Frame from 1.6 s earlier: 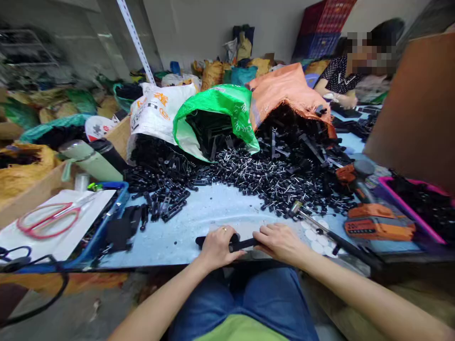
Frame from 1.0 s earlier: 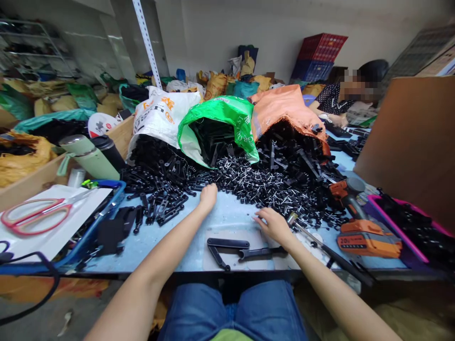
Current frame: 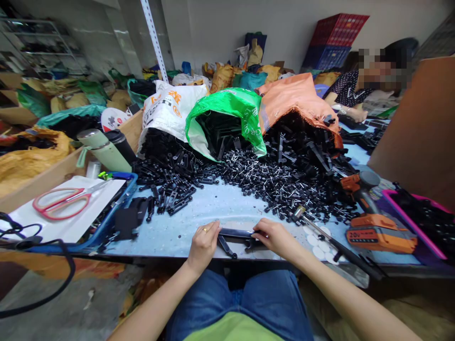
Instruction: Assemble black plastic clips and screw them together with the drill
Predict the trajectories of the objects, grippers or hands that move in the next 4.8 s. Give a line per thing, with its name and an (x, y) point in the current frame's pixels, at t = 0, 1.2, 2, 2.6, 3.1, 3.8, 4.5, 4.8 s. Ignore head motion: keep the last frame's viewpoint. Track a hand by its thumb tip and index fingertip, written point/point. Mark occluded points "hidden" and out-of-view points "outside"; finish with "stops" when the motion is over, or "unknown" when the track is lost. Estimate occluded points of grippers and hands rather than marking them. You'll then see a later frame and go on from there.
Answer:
black plastic clip assembly: (236, 235) (245, 238) (236, 213) (225, 196) stops
black plastic clip assembly: hidden hidden hidden (261, 157) (246, 224) (240, 226) (239, 226) (232, 227)
short black plastic link: hidden hidden hidden hidden hidden (217, 239) (226, 221) hidden
left hand: (230, 235)/(235, 225) (254, 253)/(254, 230) (253, 217)/(244, 202) (193, 173)/(193, 168) (202, 176)/(201, 176) (222, 241)/(228, 244) (236, 228)/(239, 214) (232, 225)/(237, 213)
right hand: (265, 237)/(264, 236) (271, 256)/(265, 238) (253, 176)/(252, 174) (267, 162)/(266, 155) (258, 229)/(259, 214) (249, 234)/(248, 215) (247, 227)/(243, 210) (240, 231)/(238, 210)

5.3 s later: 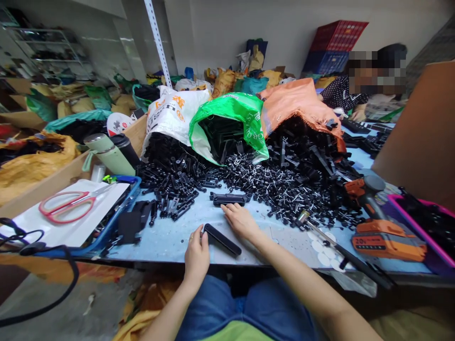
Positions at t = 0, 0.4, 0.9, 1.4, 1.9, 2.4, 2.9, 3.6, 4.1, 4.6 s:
black plastic clip assembly: (222, 241) (225, 242) (235, 236) (236, 236) (236, 238) (244, 245) (244, 245) (234, 235) (232, 235) (234, 231)
forked black plastic arm: hidden hidden hidden hidden (269, 250) (269, 249) (263, 246) (259, 239) stops
left hand: (217, 237)/(216, 225) (225, 242)/(236, 233) (238, 241)/(244, 233) (240, 242)/(244, 233) (264, 246)/(263, 235) (264, 261)/(260, 239) (270, 266)/(261, 240) (241, 196)/(241, 195) (220, 227)/(218, 224) (227, 233)/(232, 226)
right hand: (237, 219)/(231, 212) (256, 230)/(256, 228) (272, 171)/(270, 160) (300, 159)/(296, 160) (276, 259)/(279, 255) (273, 255)/(273, 251) (273, 252)/(276, 246) (270, 193)/(268, 189) (272, 195)/(269, 195) (266, 230)/(265, 231)

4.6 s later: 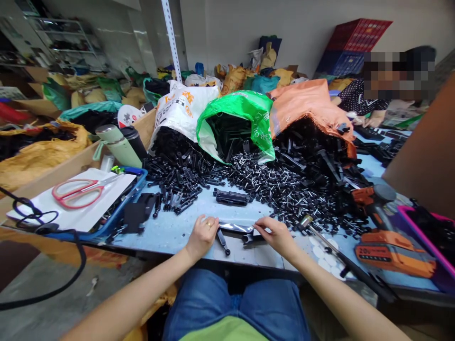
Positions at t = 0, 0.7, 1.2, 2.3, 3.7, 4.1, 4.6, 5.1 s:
black plastic clip assembly: (235, 229) (244, 233) (270, 275) (232, 200) stops
black plastic clip assembly: hidden hidden hidden (228, 162) (242, 223) (255, 231) (267, 227) (267, 227)
short black plastic link: hidden hidden hidden hidden (227, 209) (231, 219) (236, 224) (237, 227)
left hand: (228, 230)/(233, 224) (252, 244)/(253, 228) (259, 276)/(279, 250) (214, 167)/(207, 167) (246, 213)/(245, 213) (253, 219)/(248, 222) (245, 215)/(243, 220) (251, 225)/(247, 223)
right hand: (267, 230)/(266, 232) (270, 244)/(276, 234) (277, 240)/(263, 230) (235, 167)/(230, 153) (262, 221)/(257, 223) (260, 242)/(256, 242) outside/(453, 277) unknown

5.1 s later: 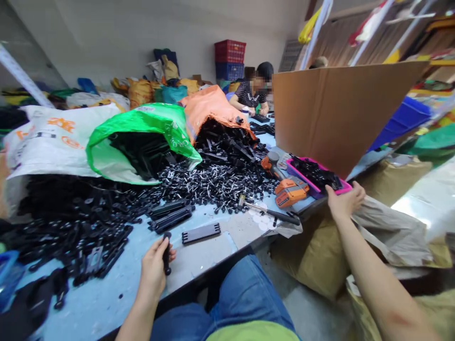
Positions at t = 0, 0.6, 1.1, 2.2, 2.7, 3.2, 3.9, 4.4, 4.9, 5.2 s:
black plastic clip assembly: (201, 233) (181, 247) (187, 239) (199, 221) (183, 229) (174, 244) (159, 250) (177, 256) (179, 255) (176, 260)
short black plastic link: (166, 254) (155, 252) (153, 260) hidden hidden hidden hidden hidden hidden hidden
short black plastic link: hidden hidden hidden hidden hidden (138, 252) (146, 249) (157, 265) hidden hidden
left hand: (181, 242)/(180, 242) (171, 250)/(171, 240) (166, 262)/(170, 254) (170, 252)/(169, 244) (127, 234)/(127, 231) (155, 244)/(164, 237) (159, 249)/(159, 233) (175, 256)/(169, 244) (183, 260)/(190, 247) (189, 259)/(188, 240)

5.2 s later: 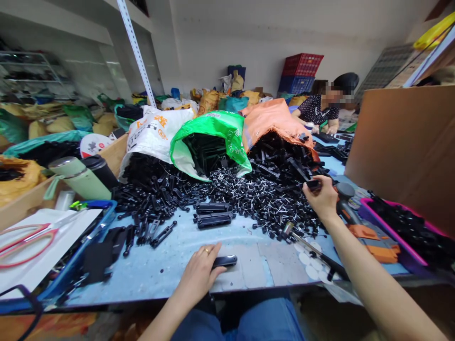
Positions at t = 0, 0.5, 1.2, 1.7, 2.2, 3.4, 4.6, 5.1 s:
black plastic clip assembly: (221, 262) (220, 260) (231, 269) (231, 273) (238, 265) (223, 268) (222, 267) (220, 277)
forked black plastic arm: (313, 185) (235, 255) (243, 274) (244, 275) (254, 269) (249, 273) (249, 274) (262, 270)
left hand: (232, 267)/(234, 246) (228, 249)/(230, 249) (254, 292)/(245, 263) (258, 293)/(244, 271) (269, 229)/(270, 229) (215, 265)/(221, 259) (206, 267)/(208, 261) (222, 284)/(218, 292)
right hand: (315, 188)/(324, 178) (254, 260)/(255, 239) (260, 282)/(265, 277) (263, 279)/(268, 273) (273, 270)/(271, 261) (258, 260)/(259, 262) (258, 281)/(252, 257) (219, 274)/(212, 263)

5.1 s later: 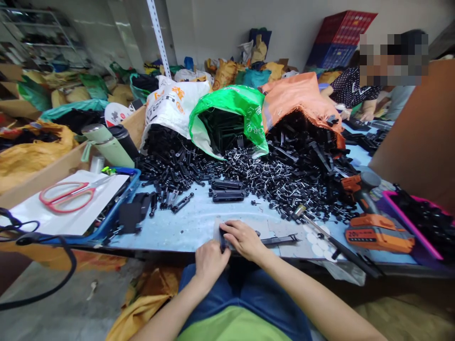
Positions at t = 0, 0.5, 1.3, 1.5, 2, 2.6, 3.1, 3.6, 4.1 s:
black plastic clip assembly: (238, 241) (239, 239) (261, 252) (234, 219) (228, 204) stops
black plastic clip assembly: hidden hidden hidden hidden hidden (248, 226) (248, 233) (241, 216) (241, 216)
short black plastic link: (182, 203) (182, 203) (182, 203) (182, 203) (181, 205) (210, 213) (219, 220) (231, 217) hidden
left hand: (239, 247)/(235, 252) (248, 247)/(247, 245) (267, 275)/(269, 233) (252, 230)/(251, 213) (217, 200)/(216, 194) (223, 217)/(225, 207) (230, 225)/(232, 215) (244, 224)/(247, 213) (240, 216)/(243, 202)
right hand: (239, 238)/(232, 229) (252, 250)/(246, 232) (264, 219)/(258, 209) (265, 174)/(264, 173) (263, 152)/(266, 152) (263, 237)/(259, 222) (264, 243)/(258, 226) (252, 226)/(246, 209) (255, 222)/(253, 201)

